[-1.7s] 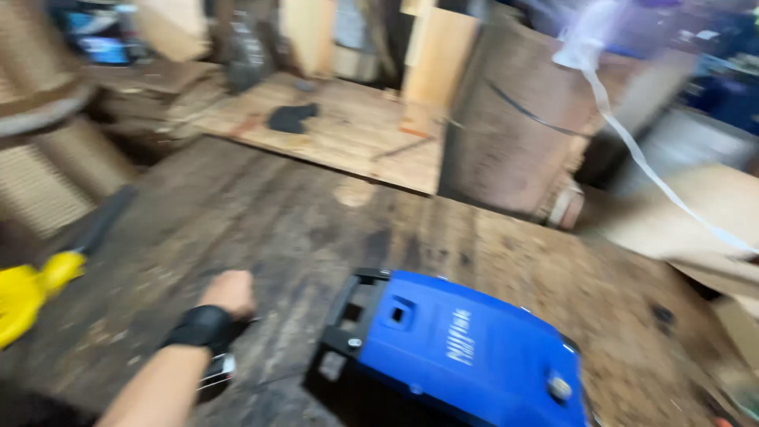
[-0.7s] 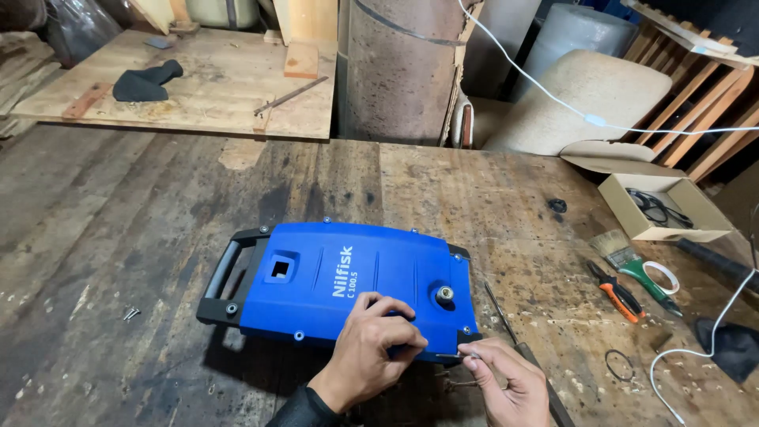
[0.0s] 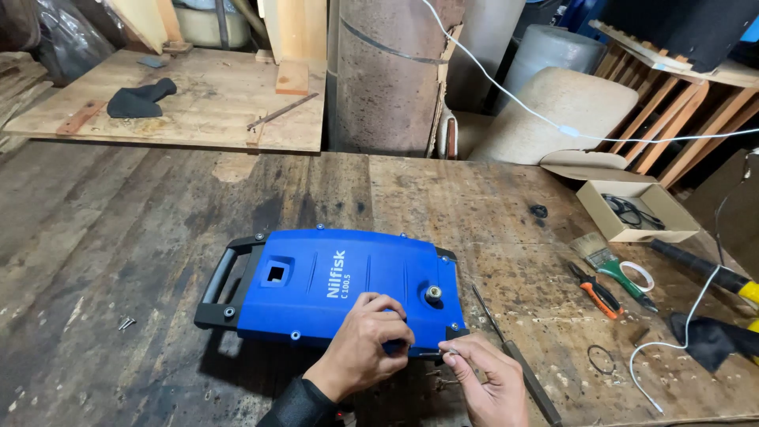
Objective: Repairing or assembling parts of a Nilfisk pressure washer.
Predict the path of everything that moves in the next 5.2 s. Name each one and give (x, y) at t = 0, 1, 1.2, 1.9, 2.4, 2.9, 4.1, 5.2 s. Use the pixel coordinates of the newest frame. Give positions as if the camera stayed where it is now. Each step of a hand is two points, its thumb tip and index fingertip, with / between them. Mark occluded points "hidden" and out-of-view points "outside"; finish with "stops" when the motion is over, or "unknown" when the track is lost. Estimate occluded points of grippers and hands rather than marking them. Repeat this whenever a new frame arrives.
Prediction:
small metal hex key: (432, 353) (418, 339) (418, 340) (415, 337) (416, 336) (413, 335) (411, 332) (417, 338)
right hand: (449, 356)/(446, 345) (425, 338)/(428, 334) (429, 337)/(430, 332) (422, 334)/(424, 327) (422, 331)/(423, 325) (421, 334)/(422, 328) (410, 336)/(414, 326) (417, 339)/(435, 349)

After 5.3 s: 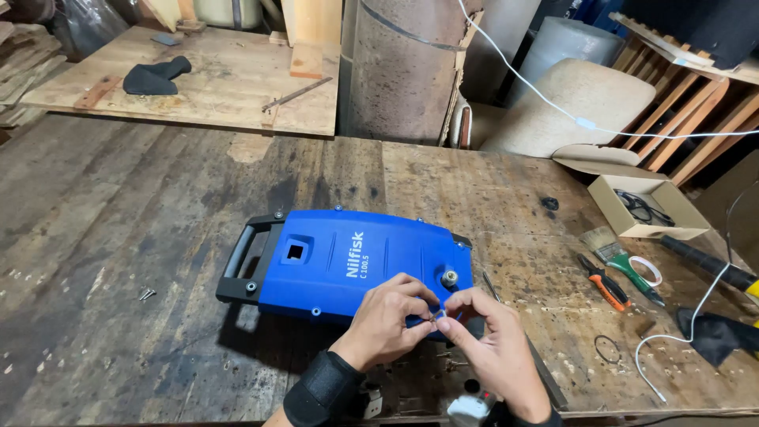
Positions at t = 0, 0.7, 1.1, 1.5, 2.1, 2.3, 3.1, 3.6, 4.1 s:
small metal hex key: (439, 316) (435, 314) (441, 313) (444, 317) (429, 302) (437, 311) (435, 314) (446, 310) (442, 314)
right hand: (442, 319)/(453, 318) (441, 291)/(436, 281) (441, 318)/(443, 306) (446, 327)/(450, 318) (434, 299)/(431, 299) (442, 317)/(434, 301) (440, 324)/(440, 314) (449, 312)/(440, 298) (434, 316)/(457, 324)

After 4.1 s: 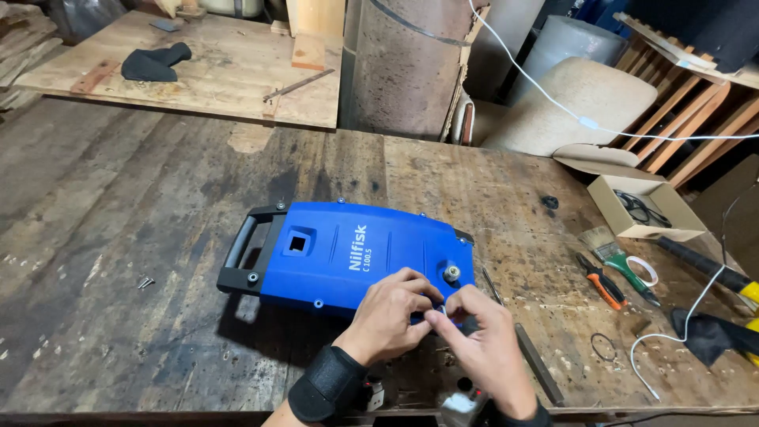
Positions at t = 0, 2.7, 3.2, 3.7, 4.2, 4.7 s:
left hand: (432, 319)/(431, 314) (423, 300)/(429, 295) (432, 308)/(433, 308) (426, 311)/(426, 307) (426, 308)/(426, 304) (427, 314)/(422, 312)

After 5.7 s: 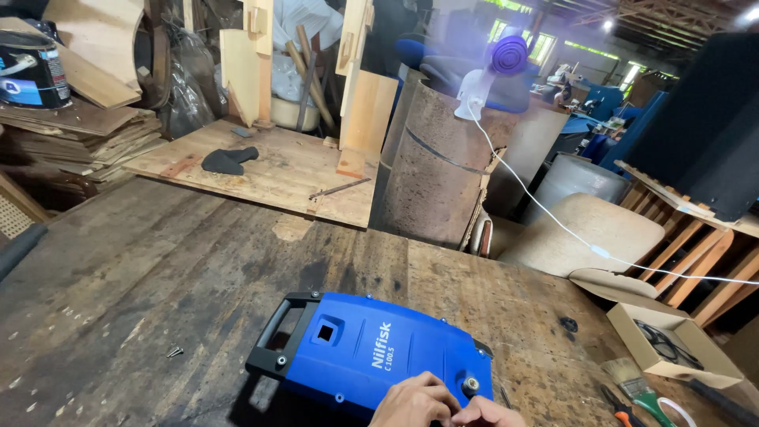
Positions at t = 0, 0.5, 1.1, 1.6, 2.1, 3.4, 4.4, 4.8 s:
small metal hex key: hidden hidden outside (459, 417) hidden hidden outside hidden
left hand: (443, 422)/(444, 420) (449, 418)/(445, 418) outside outside (452, 417)/(451, 417) outside outside/(289, 404) outside/(189, 406)
right hand: (461, 425)/(458, 419) (451, 404)/(451, 397) outside/(453, 413) (458, 421)/(462, 419) (461, 401)/(480, 409) (456, 418)/outside outside outside

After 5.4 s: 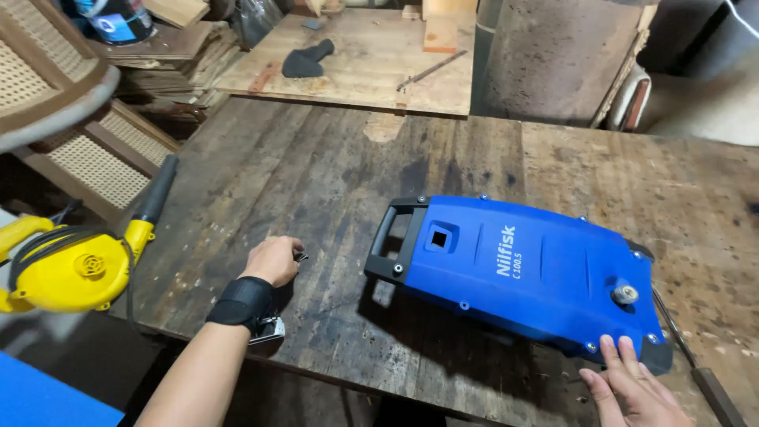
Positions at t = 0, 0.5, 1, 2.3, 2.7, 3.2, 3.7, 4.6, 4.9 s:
blue Nilfisk pressure washer: (516, 273) (516, 273) (516, 273) (516, 273) (516, 273) (517, 265) (510, 264) (489, 267) (489, 268)
small metal hex key: hidden hidden hidden hidden hidden hidden hidden (524, 318) (495, 312)
small silver screw: (302, 257) hidden hidden hidden hidden hidden hidden (483, 338) (485, 337)
left hand: (297, 264)/(302, 250) (301, 246)/(300, 247) (295, 242)/(296, 233) (462, 309)/(467, 306) (468, 310)/(470, 307) (461, 302)/(470, 295) (466, 313)/(470, 305) (482, 322)/(479, 318) (484, 322)/(480, 314)
right hand: (593, 374)/(600, 354) (586, 379)/(601, 364) (574, 380)/(584, 378) (574, 385)/(587, 390) (573, 384)/(587, 389) (579, 382)/(593, 387) (599, 362)/(602, 349) (537, 313)/(548, 314) (508, 305)/(517, 302)

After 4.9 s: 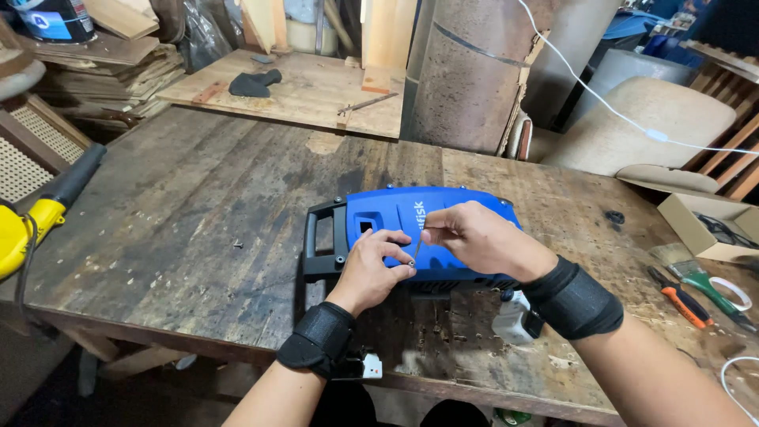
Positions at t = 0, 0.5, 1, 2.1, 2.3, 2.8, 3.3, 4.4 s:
right hand: (429, 239)/(435, 237) (429, 239)/(434, 242) (419, 239)/(436, 244) (413, 243)/(420, 242) (407, 229)/(408, 225) (417, 237)/(424, 235) (419, 246)/(412, 234) (425, 239)/(408, 224)

